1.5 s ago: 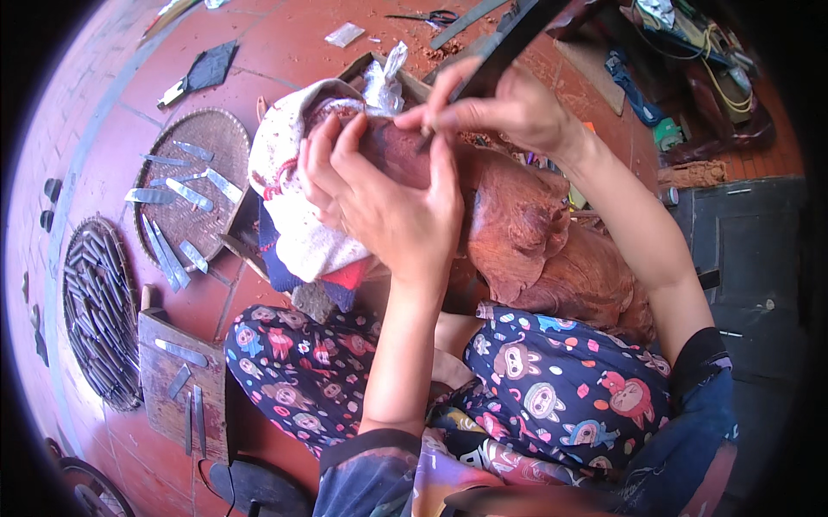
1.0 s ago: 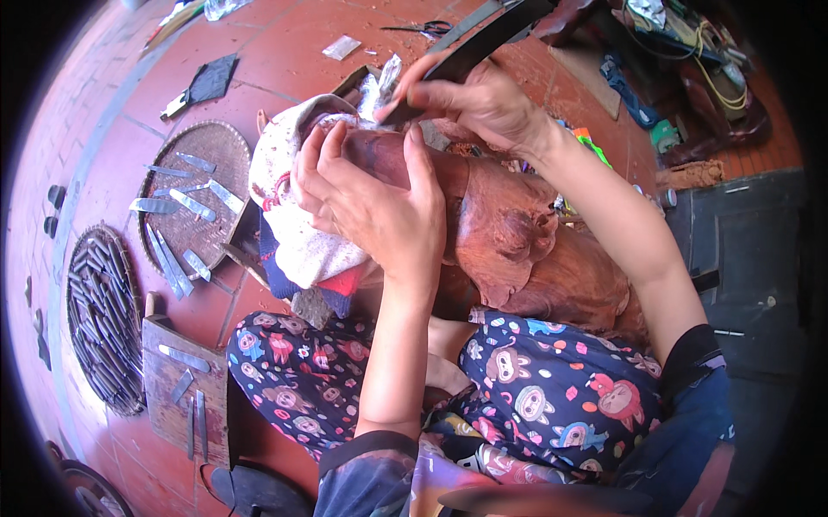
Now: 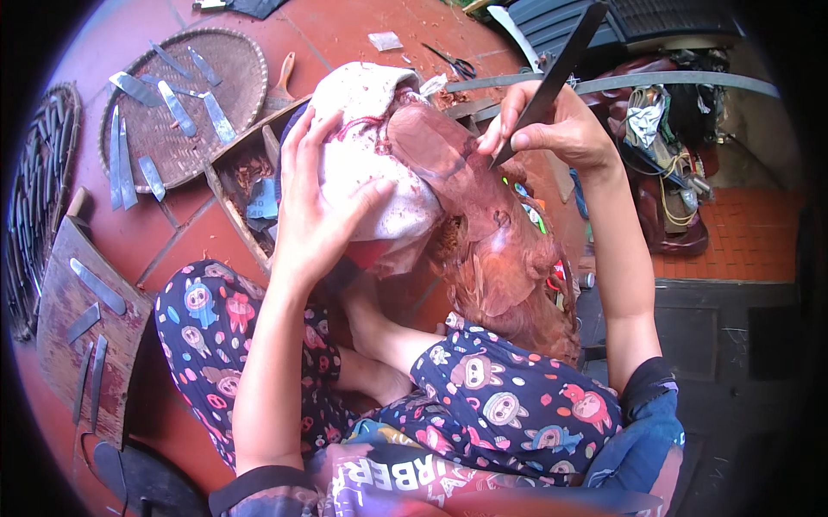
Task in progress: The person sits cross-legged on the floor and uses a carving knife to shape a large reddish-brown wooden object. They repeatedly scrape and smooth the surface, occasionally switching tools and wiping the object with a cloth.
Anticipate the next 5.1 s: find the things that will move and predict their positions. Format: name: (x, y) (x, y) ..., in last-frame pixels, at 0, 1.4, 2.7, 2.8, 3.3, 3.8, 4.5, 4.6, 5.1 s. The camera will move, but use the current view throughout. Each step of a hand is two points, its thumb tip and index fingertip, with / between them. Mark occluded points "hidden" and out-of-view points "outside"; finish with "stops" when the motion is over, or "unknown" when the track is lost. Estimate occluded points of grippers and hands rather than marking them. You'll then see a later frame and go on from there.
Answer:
wide steel carving blade with angled tip: (551, 83) (42, 333) (168, 167) stops
steel scraper blade with rounded ends: (97, 286) (97, 286) (94, 271) (89, 277) (460, 107) (429, 132) (398, 159) (398, 151) (403, 104)
left hand: (387, 191)/(335, 115) (45, 323)/(48, 316) (92, 276)/(84, 286) (91, 284)/(87, 295) (409, 158)/(414, 136) (406, 199)/(398, 189) (364, 145)/(353, 131) (352, 150)/(344, 141) (407, 130)/(404, 121)
right hand: (511, 143)/(503, 132) (497, 208)/(471, 177) (496, 189)/(482, 181) (498, 183)/(483, 176) (488, 108)/(455, 79) (641, 146)/(576, 103) (257, 159)/(295, 155) (212, 159)/(256, 151) (287, 25)/(279, 61)

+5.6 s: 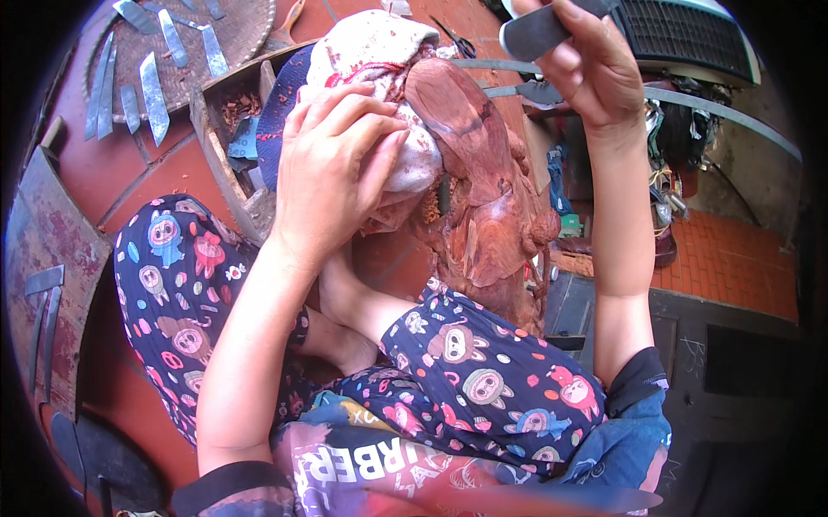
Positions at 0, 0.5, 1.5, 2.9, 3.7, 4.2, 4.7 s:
steel scraper blade with rounded ends: (559, 23) (510, 63) (469, 91) (313, 21) (60, 240) stops
flat steel carving blade with slanted edge: (129, 107) (129, 107) (129, 107) (129, 107) (125, 105) outside (567, 76)
left hand: (389, 138)/(394, 126) (581, 279)/(619, 217) (584, 185)/(583, 87) (321, 70)/(330, 74) (124, 105)/(108, 146) (236, 9)/(227, 55) (575, 299)/(588, 256)
right hand: outside (484, 104)/(465, 94) (469, 117)/(460, 108) (473, 184)/(429, 139) (515, 145)/(498, 129) (558, 101)/(528, 84) (548, 94)/(519, 73)

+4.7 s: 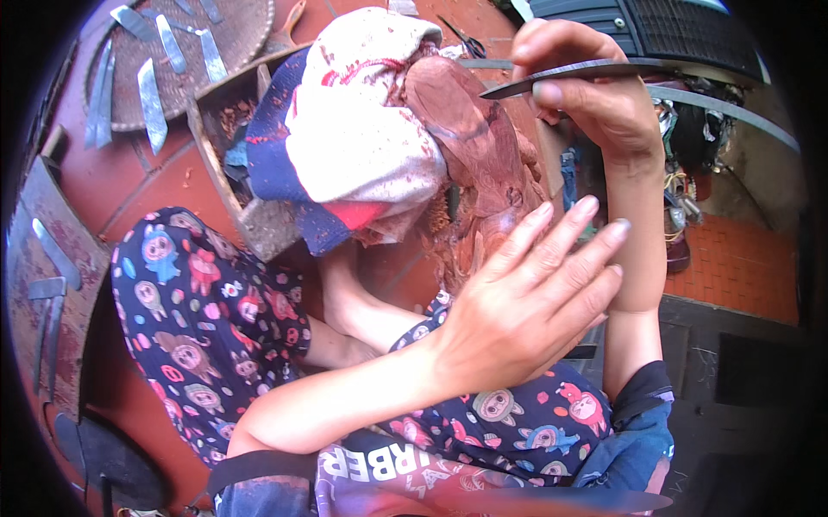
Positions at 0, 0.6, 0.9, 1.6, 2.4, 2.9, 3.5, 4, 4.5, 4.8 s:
flat steel carving blade with slanted edge: (576, 72) (507, 74) (486, 64) (489, 61) (510, 18) (532, 17) (479, 65) (481, 47) (494, 59) (502, 62)
left hand: (584, 316)/(600, 271) (587, 207)/(579, 113) (589, 197)/(570, 92) (632, 213)/(504, 62) (528, 192)/(455, 92) (427, 181)/(420, 131) (430, 193)/(418, 138) (483, 224)/(461, 155) (582, 208)/(493, 80) (566, 205)/(461, 89)
right hand: (554, 93)/(521, 70) (481, 122)/(463, 110) (480, 127)/(456, 107) (465, 144)/(457, 123) (449, 53)/(442, 38) (491, 19)/(469, 30) (439, 111)/(432, 90) (437, 88)/(437, 80) (437, 115)/(428, 93) (437, 118)/(424, 98)

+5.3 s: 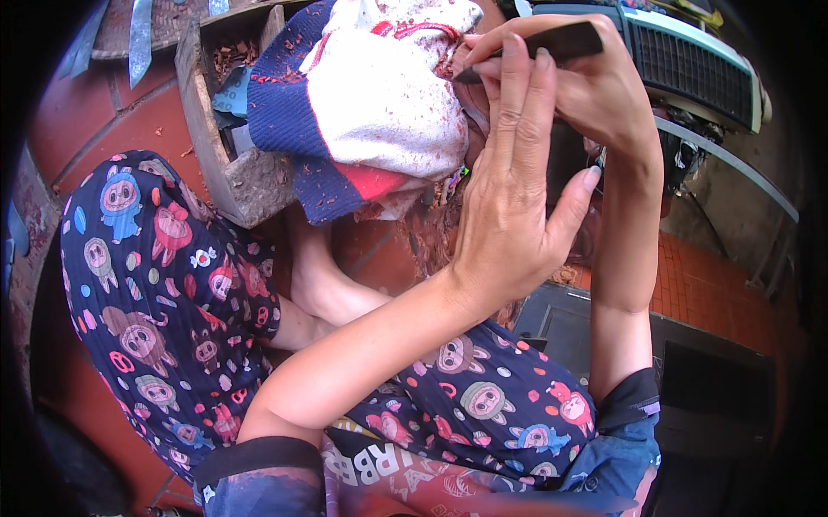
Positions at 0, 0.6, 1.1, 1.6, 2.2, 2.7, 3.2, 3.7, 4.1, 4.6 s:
steel scraper blade with rounded ends: hidden hidden hidden hidden hidden hidden (550, 65) (467, 49) (465, 87) (481, 120)
flat steel carving blade with slanted edge: (541, 48) (546, 58) (547, 54) (552, 113) (122, 22) stops
left hand: (579, 180)/(541, 59) (587, 187)/(546, 57) (580, 183)/(537, 57) (462, 124)/(473, 108) (127, 34)/(103, 44) unknown
right hand: (496, 73)/(481, 60) (501, 75)/(488, 60) (508, 68)/(493, 48) (527, 158)/(512, 60) (519, 167)/(509, 133) (554, 174)/(548, 147) (677, 63)/(599, 32) outside/(507, 38) outside outside

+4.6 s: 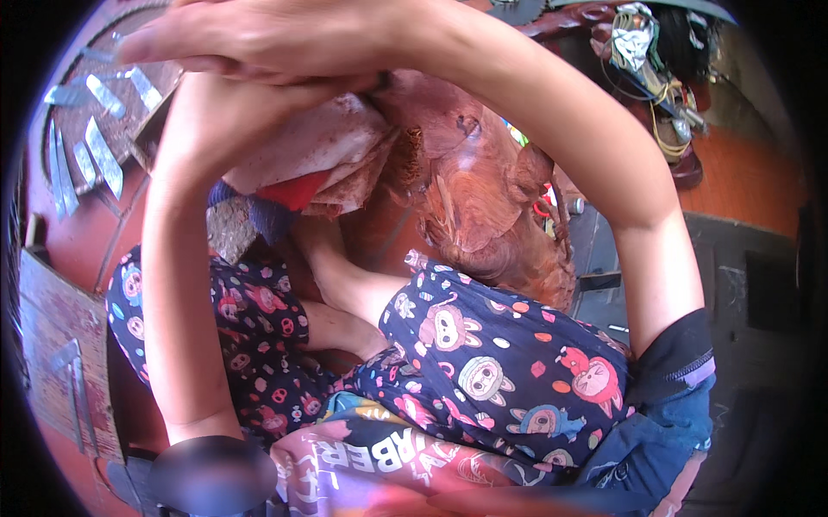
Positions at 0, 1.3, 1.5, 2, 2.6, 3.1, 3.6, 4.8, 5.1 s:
steel scraper blade with rounded ends: (369, 80) (363, 50) (417, 61) (437, 77) (415, 71) (396, 66) (389, 52) outside outside
left hand: (335, 75)/(323, 38) (163, 94)/(142, 89) (176, 77)/(171, 92) (184, 81)/(175, 96) (185, 78)/(178, 88) (185, 92)/(178, 103) (183, 93)/(175, 108) (251, 45)/(254, 43) (377, 58)/(372, 48)
right hand: (119, 69)/(161, 91) (138, 121)/(161, 109) (158, 113)/(187, 108) (163, 118)/(186, 114) (153, 138)/(173, 132) (146, 130)/(174, 118) (141, 128)/(164, 123) (79, 82)/(125, 63) unknown

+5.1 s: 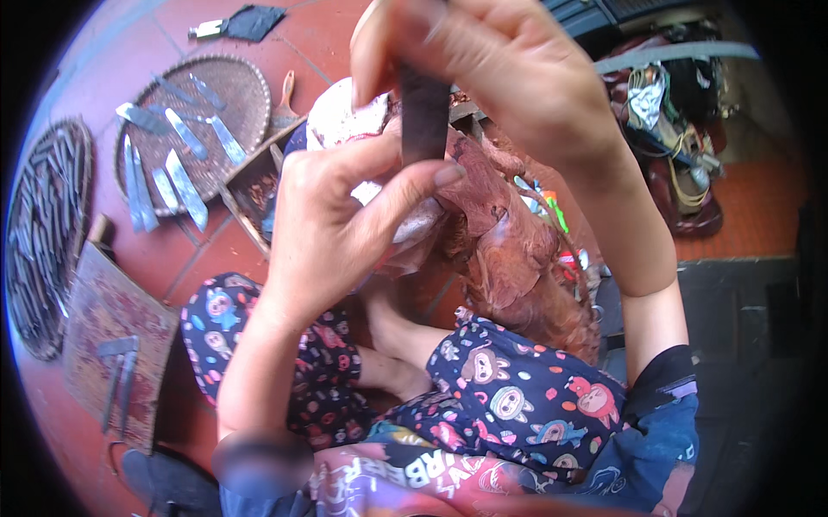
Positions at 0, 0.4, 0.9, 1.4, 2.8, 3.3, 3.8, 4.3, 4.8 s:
steel scraper blade with rounded ends: (424, 97) (379, 147) (387, 158) (393, 166) (419, 168) (399, 165) (399, 161) (413, 161) (410, 160)
left hand: (439, 174)/(434, 164) (432, 183)/(403, 155) (408, 186)/(401, 162) (384, 151)/(382, 140) (382, 154)/(379, 145) (369, 156)/(362, 135) (369, 159)/(353, 132) (381, 157)/(371, 138) (379, 155)/(375, 144)
right hand: (349, 35)/(317, 94) (315, 107)/(355, 177) (295, 119)/(335, 169) (278, 72)/(318, 123) (265, 103)/(316, 139) (251, 123)/(297, 158) (240, 133)/(292, 164) (267, 122)/(308, 152) (266, 96)/(307, 135)

